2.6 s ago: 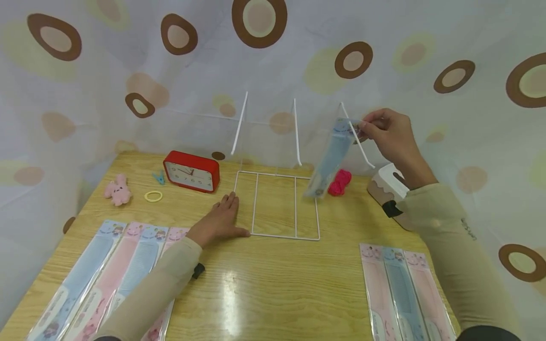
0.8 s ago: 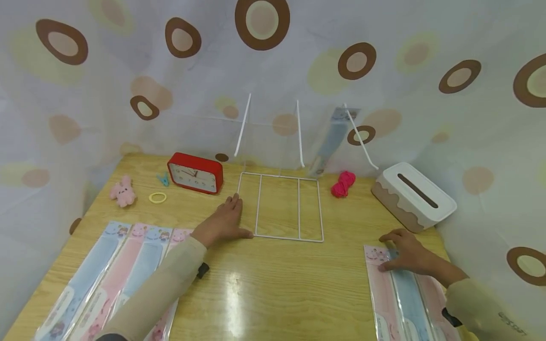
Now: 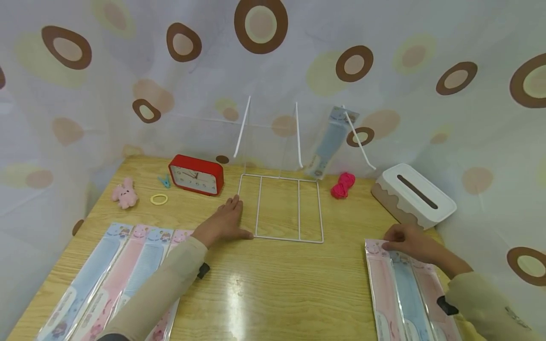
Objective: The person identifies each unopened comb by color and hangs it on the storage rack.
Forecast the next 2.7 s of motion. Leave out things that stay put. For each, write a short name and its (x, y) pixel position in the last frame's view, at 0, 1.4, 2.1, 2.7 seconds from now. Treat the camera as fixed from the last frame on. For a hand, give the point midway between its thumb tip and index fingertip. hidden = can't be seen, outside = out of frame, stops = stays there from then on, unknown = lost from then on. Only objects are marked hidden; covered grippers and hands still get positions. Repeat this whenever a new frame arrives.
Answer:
pink packaged comb: (383, 291) (305, 231) (290, 202) (283, 148)
right hand: (384, 242) (329, 188) (316, 160) (309, 116)

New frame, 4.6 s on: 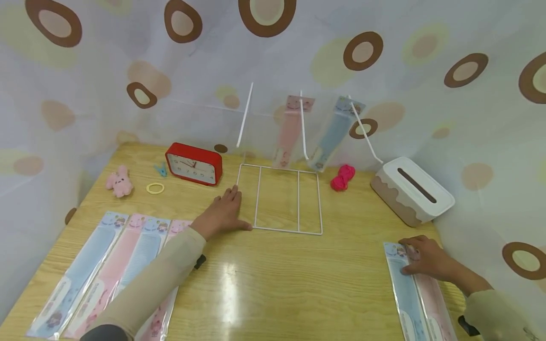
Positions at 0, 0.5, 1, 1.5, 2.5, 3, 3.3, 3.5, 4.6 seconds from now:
blue packaged comb: (406, 294) (407, 296) (406, 290) (388, 269) (368, 213) (353, 178) (342, 155) (340, 153) (343, 142)
right hand: (401, 254) (406, 251) (406, 240) (401, 218) (396, 166) (377, 138) (368, 118) (367, 115) (408, 204)

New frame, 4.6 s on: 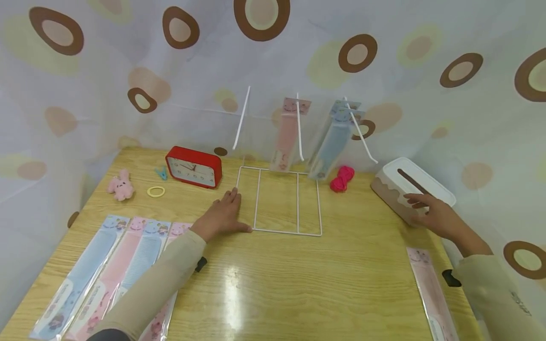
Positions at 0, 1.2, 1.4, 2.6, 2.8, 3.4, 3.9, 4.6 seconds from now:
pink packaged comb: (431, 296) (432, 302) (430, 301) (332, 236) (318, 207) (290, 192) (289, 176) hidden
right hand: (407, 204) (420, 260) (421, 259) (352, 200) (336, 183) (317, 158) (311, 139) unknown

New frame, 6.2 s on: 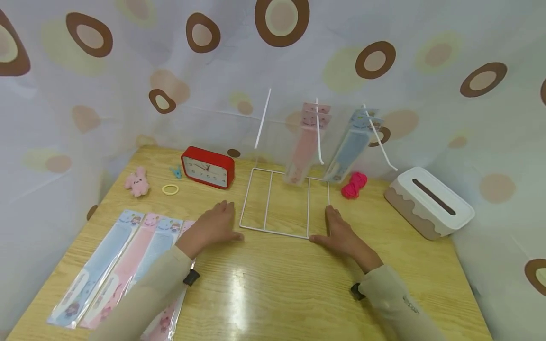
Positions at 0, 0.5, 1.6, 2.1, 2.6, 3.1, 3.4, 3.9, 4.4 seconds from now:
pink packaged comb: (188, 226) (188, 226) (185, 275) (206, 272) (267, 238) (302, 218) (304, 214) (307, 188) (308, 165)
left hand: (245, 219) (194, 252) (201, 252) (217, 251) (271, 234) (302, 215) (306, 208) (309, 184) (310, 162)

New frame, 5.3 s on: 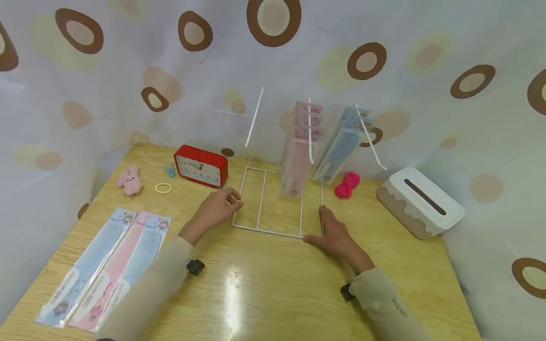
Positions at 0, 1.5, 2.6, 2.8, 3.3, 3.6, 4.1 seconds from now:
blue packaged comb: (139, 266) (156, 267) (227, 198) (232, 194) (238, 188) (249, 152) (259, 134)
left hand: (249, 201) (171, 244) (228, 184) (235, 182) (243, 173) (252, 138) (262, 123)

